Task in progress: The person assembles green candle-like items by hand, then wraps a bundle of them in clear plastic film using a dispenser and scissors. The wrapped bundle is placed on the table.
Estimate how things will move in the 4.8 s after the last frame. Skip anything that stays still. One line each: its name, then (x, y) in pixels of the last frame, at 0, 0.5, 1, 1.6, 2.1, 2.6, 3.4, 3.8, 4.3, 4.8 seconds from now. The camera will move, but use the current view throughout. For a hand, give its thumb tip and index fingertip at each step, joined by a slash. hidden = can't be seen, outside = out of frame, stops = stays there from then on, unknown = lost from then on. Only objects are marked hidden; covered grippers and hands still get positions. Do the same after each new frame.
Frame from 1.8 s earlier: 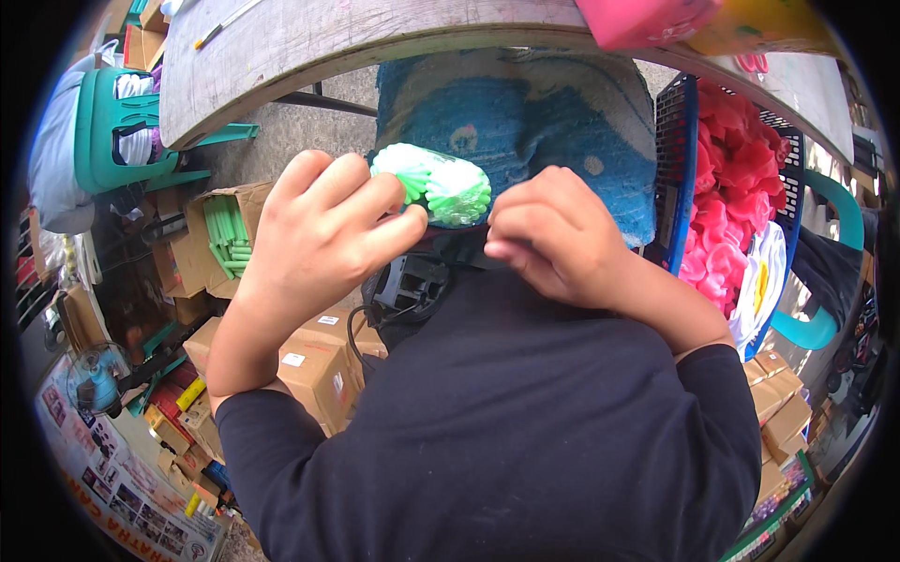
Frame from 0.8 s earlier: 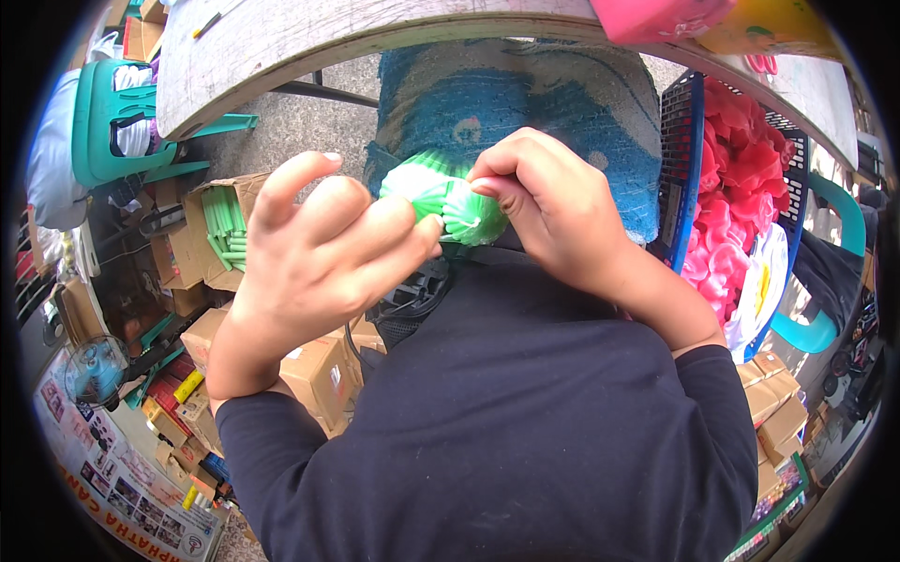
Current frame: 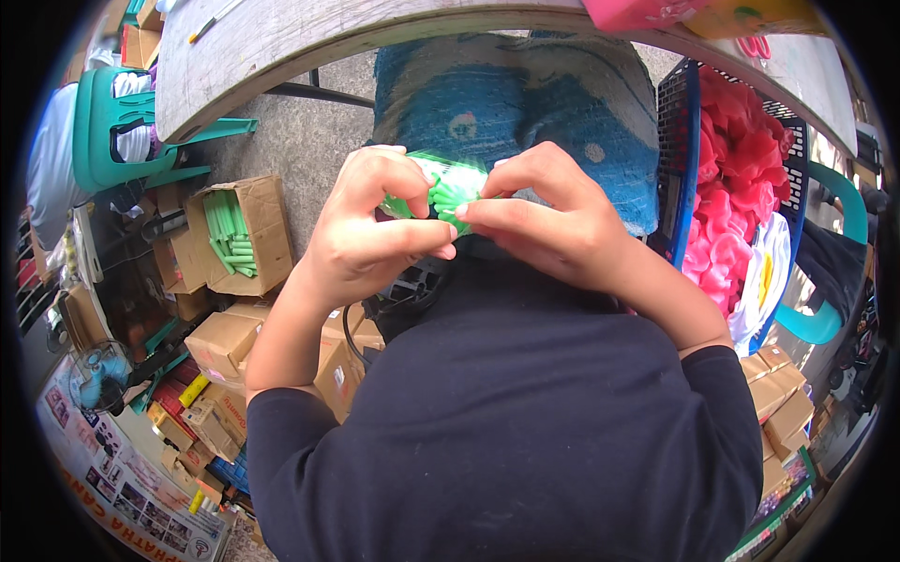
plastic-wrapped pair of green ribbed candles: (440, 192) (438, 186) (424, 188) (442, 176) (450, 183) (449, 197) (462, 169) (474, 164) (473, 159) (465, 164)
left hand: (449, 252)/(450, 234) (442, 243)/(438, 226) (442, 234)/(440, 176) (430, 212)/(439, 177) (429, 199)/(428, 184) (443, 204)/(460, 170) (472, 192)/(475, 154) (473, 181)/(467, 166) (483, 195)/(485, 161) (480, 184)/(470, 169)
right hand: (496, 229)/(475, 212) (505, 205)/(479, 203) (482, 208)/(468, 196) (462, 198)/(471, 177) (475, 191)/(482, 169) (467, 238)/(474, 204) (497, 176)/(511, 158) (503, 181)/(506, 163) stops

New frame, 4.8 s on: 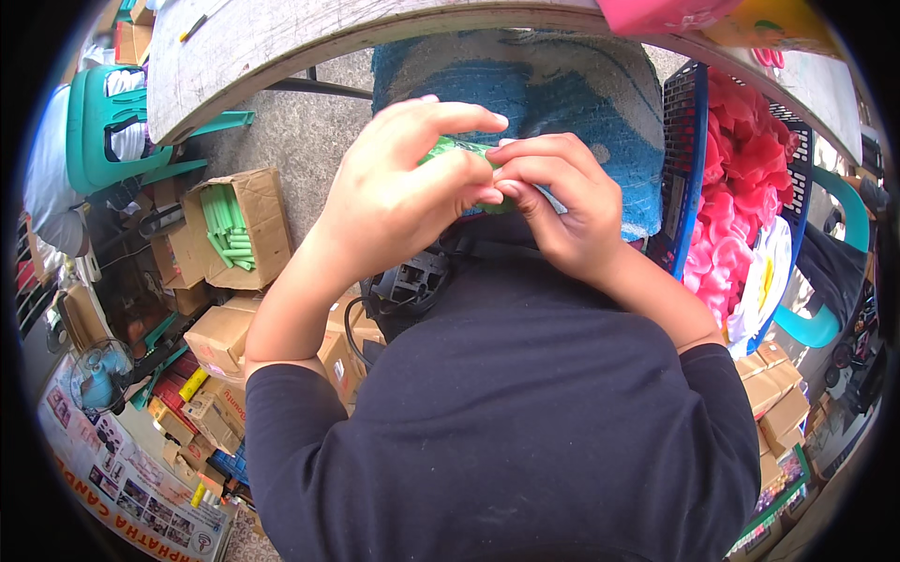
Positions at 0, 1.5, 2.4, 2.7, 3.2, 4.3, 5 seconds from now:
plastic-wrapped pair of green ribbed candles: (467, 169) (446, 177) (477, 193) (461, 187) (478, 179) (471, 170) (472, 160)
left hand: (483, 190)/(473, 176) (427, 150)/(414, 117) (463, 196)/(465, 181) (459, 181)/(465, 153) (436, 156)/(463, 152) (493, 205)/(500, 144) (487, 192)/(502, 131)
right hand: (505, 183)/(511, 169) (496, 183)/(489, 166) (478, 213)/(497, 190) (487, 193)/(496, 182) (497, 158)/(515, 145) unknown

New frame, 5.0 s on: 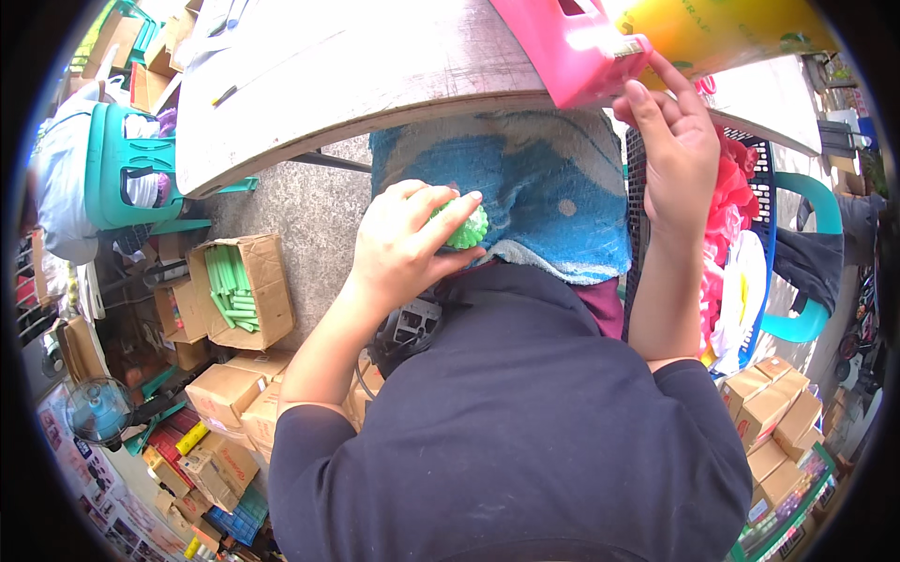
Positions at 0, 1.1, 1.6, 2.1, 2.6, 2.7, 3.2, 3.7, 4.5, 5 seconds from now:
plastic-wrapped pair of green ribbed candles: (457, 222) (472, 251) (467, 267) (453, 280) (464, 288) (465, 290) (460, 283) (451, 261) (458, 243) (472, 225)
left hand: (471, 248)/(478, 197) (458, 280)/(467, 212) (456, 306)/(471, 236) (452, 295)/(463, 272) (450, 311)/(448, 298) (448, 315)/(449, 303) (448, 318)/(463, 300) (456, 272)/(446, 261) (470, 219)/(485, 205) (472, 258)/(481, 213)
right hand: (632, 81)/(643, 51) (512, 267)/(472, 213) (505, 276)/(471, 232) (487, 224)/(495, 219) (604, 21)/outside (597, 11)/outside (644, 39)/(645, 18) (647, 83)/(652, 64) (483, 225)/(471, 196) (511, 216)/(505, 176)

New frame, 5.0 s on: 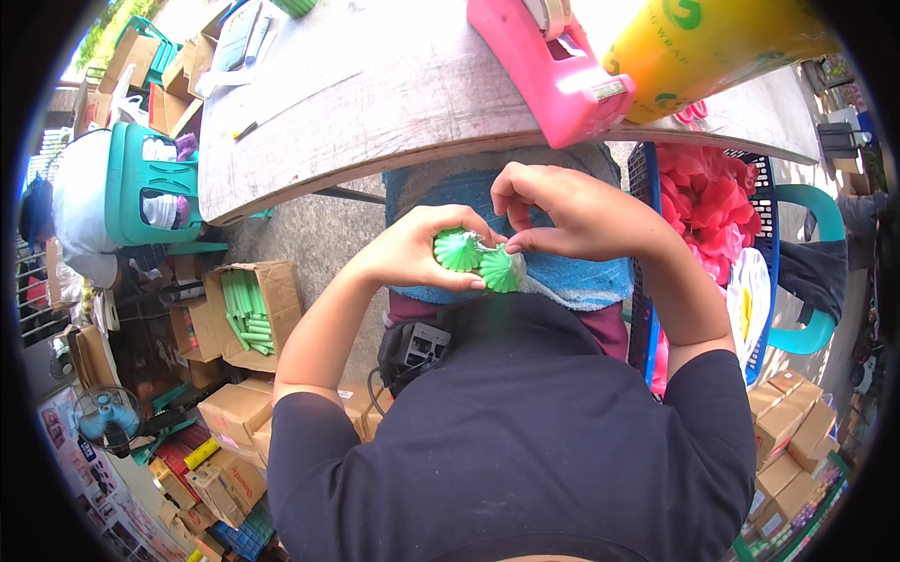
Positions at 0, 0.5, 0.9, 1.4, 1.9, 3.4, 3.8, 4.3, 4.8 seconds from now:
plastic-wrapped pair of green ribbed candles: (478, 259) (467, 243) (463, 235) (464, 224) (461, 227) (465, 246) (470, 248) (462, 264) (447, 252)
left hand: (478, 289)/(486, 247) (470, 247)/(464, 233) (466, 232)/(463, 219) (466, 239)/(460, 195) (457, 238)/(448, 199) (459, 257)/(457, 209) (468, 256)/(451, 202) (441, 251)/(455, 247) (420, 232)/(438, 228)
right hand: (514, 250)/(507, 213) (498, 231)/(493, 200) (487, 210)/(493, 212) (621, 64)/(626, 35) (618, 57)/(620, 40) (477, 231)/(425, 195) (460, 226)/(451, 203) (620, 105)/(632, 79) (637, 74)/(647, 55)

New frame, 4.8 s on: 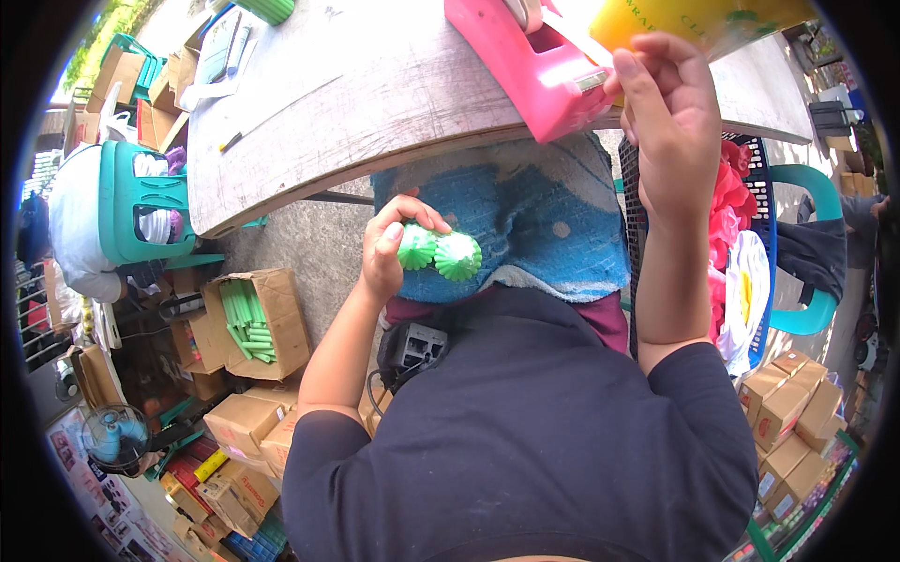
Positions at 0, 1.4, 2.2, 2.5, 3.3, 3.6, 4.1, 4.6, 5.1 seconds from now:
plastic-wrapped pair of green ribbed candles: (437, 251) (456, 262) (455, 253) (473, 241) (435, 234) (435, 237) (428, 240) (433, 236) (436, 247)
left hand: (409, 233)/(427, 228) (454, 274)/(442, 219) (425, 240)/(450, 233) (408, 217)/(424, 200) (431, 257)/(423, 227) (435, 259)/(430, 241) (450, 254)/(422, 216) (426, 243)/(425, 229) (426, 250)/(423, 243)
right hand: (620, 59)/(629, 40) (447, 243)/(460, 206) (476, 203)/(473, 206) (473, 217)/(456, 240) (455, 257)/(445, 215) (457, 247)/(451, 214) (448, 226)/(446, 216) (455, 234)/(444, 215) (463, 254)/(459, 244)

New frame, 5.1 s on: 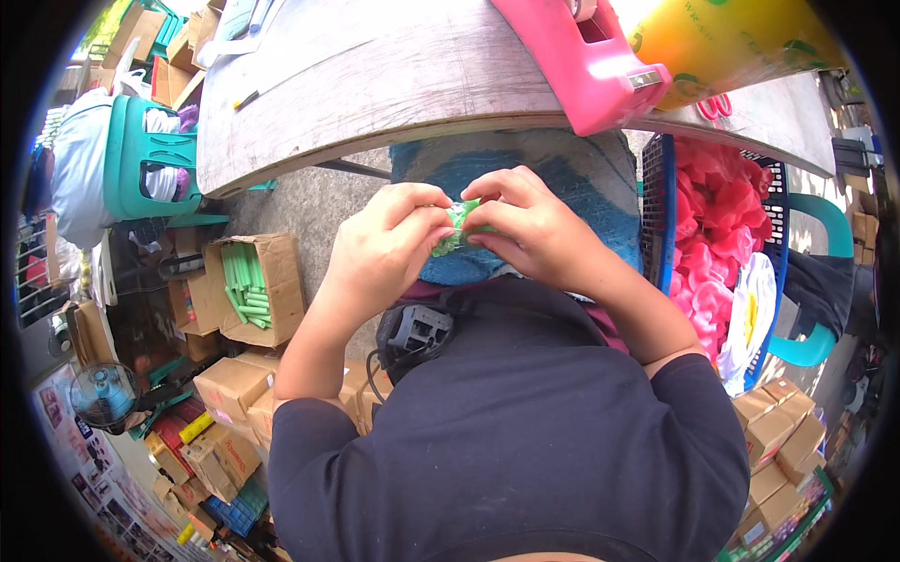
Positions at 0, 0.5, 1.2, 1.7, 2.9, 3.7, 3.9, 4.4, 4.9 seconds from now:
plastic-wrapped pair of green ribbed candles: (453, 228) (453, 231) (453, 220) (463, 234) (466, 225) stops
left hand: (442, 230)/(440, 222) (442, 221)/(437, 199) (447, 205)/(441, 204) (461, 222)/(452, 220) (462, 212)/(454, 210) (469, 213)/(462, 210) stops
right hand: (480, 239)/(477, 228) (474, 218)/(472, 211) (594, 147)/(603, 125) (603, 45)/(640, 15) (622, 29)/(664, 7) (602, 7)/(585, 32) (586, 8)/(580, 36) (605, 76)/(591, 83) (629, 76)/(628, 77)

